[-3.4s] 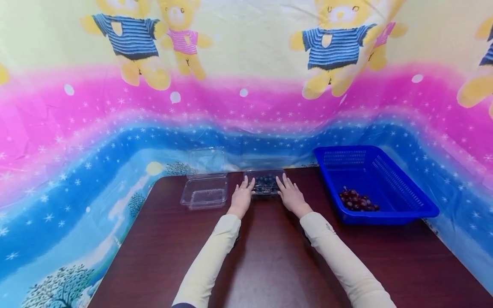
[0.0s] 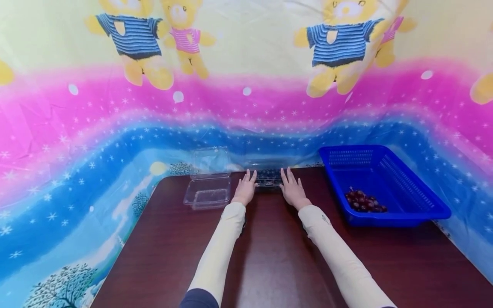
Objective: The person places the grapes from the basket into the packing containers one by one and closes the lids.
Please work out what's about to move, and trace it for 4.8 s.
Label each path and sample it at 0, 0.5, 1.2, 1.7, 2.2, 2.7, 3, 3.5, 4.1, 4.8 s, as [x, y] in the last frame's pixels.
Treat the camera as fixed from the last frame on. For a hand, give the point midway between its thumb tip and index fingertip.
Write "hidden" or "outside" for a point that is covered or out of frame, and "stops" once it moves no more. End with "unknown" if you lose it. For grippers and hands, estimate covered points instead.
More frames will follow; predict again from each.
left hand: [259, 178] [254, 178] [244, 177] [234, 178] [225, 179] [216, 181] [212, 182] [205, 184] [197, 184] [190, 188]

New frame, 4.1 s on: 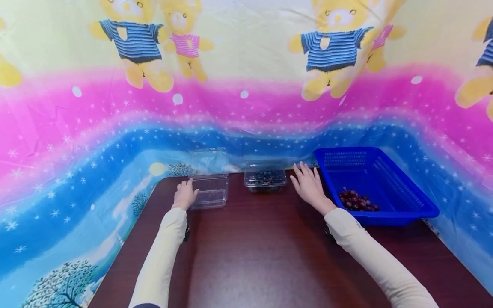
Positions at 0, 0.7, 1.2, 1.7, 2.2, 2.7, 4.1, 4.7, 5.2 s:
open clear clamshell container: [208, 180] [208, 180] [208, 180] [208, 180] [210, 180] [210, 180] [207, 178] [214, 180] [222, 182]
left hand: [196, 184] [189, 188] [187, 192] [188, 193] [190, 195] [191, 196] [188, 192] [193, 195] [202, 197]
right hand: [295, 171] [298, 172] [304, 174] [312, 174] [318, 175] [328, 175] [354, 178] [354, 183] [347, 190]

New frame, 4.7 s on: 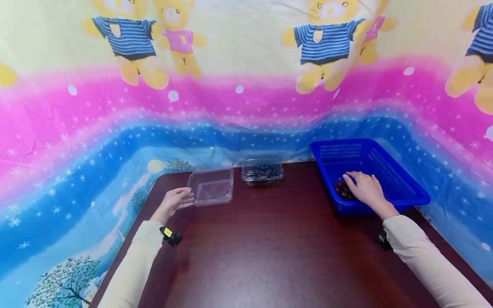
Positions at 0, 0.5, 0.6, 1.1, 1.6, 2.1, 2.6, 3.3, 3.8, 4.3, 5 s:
open clear clamshell container: [212, 175] [220, 176] [223, 178] [229, 182] [238, 185] [243, 186] [250, 186] [255, 188] [259, 189] stops
bunch of red grapes: [345, 191] [345, 191] [345, 191] [345, 191] [345, 191] [345, 191] [345, 191] [345, 191] [345, 191] [345, 191] [330, 188]
left hand: [192, 191] [200, 192] [202, 193] [208, 196] [216, 198] [221, 199] [228, 200] [234, 202] [238, 203] stops
right hand: [348, 175] [342, 182] stops

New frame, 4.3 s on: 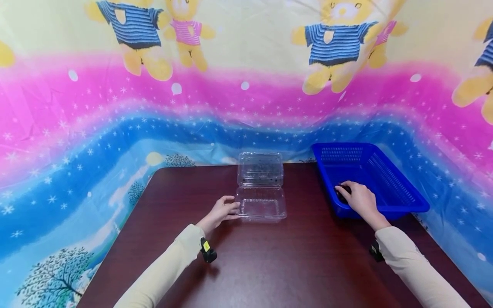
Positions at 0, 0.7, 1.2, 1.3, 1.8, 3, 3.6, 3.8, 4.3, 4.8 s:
bunch of red grapes: [344, 193] [344, 193] [344, 192] [344, 192] [345, 191] [347, 189] [346, 186] [346, 184] [347, 180] [347, 177]
right hand: [342, 186] [343, 186] [343, 185] [343, 185] [346, 182] [351, 176] [351, 170] [352, 166] [354, 160] [354, 158]

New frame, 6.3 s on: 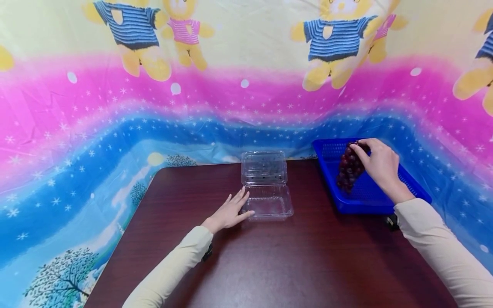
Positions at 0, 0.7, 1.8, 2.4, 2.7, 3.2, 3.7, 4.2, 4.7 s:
bunch of red grapes: [351, 167] [354, 164] [355, 158] [353, 156] [350, 156] [347, 153] [341, 153] [335, 154] [328, 155]
right hand: [358, 144] [367, 138] [368, 133] [361, 134] [359, 133] [355, 132] [347, 133] [341, 135] [334, 137]

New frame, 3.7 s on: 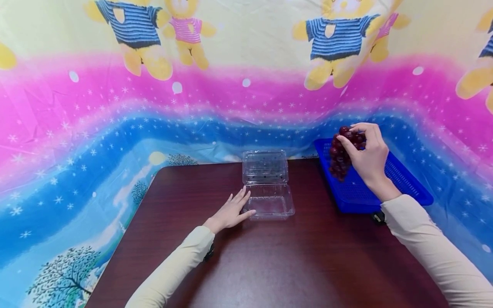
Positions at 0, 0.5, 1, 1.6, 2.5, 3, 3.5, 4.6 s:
bunch of red grapes: [343, 152] [337, 154] [330, 155] [320, 158] [307, 162] [301, 166] [295, 171] [281, 183]
right hand: [349, 133] [343, 135] [336, 137] [324, 142] [308, 149] [302, 152] [294, 159] [280, 171]

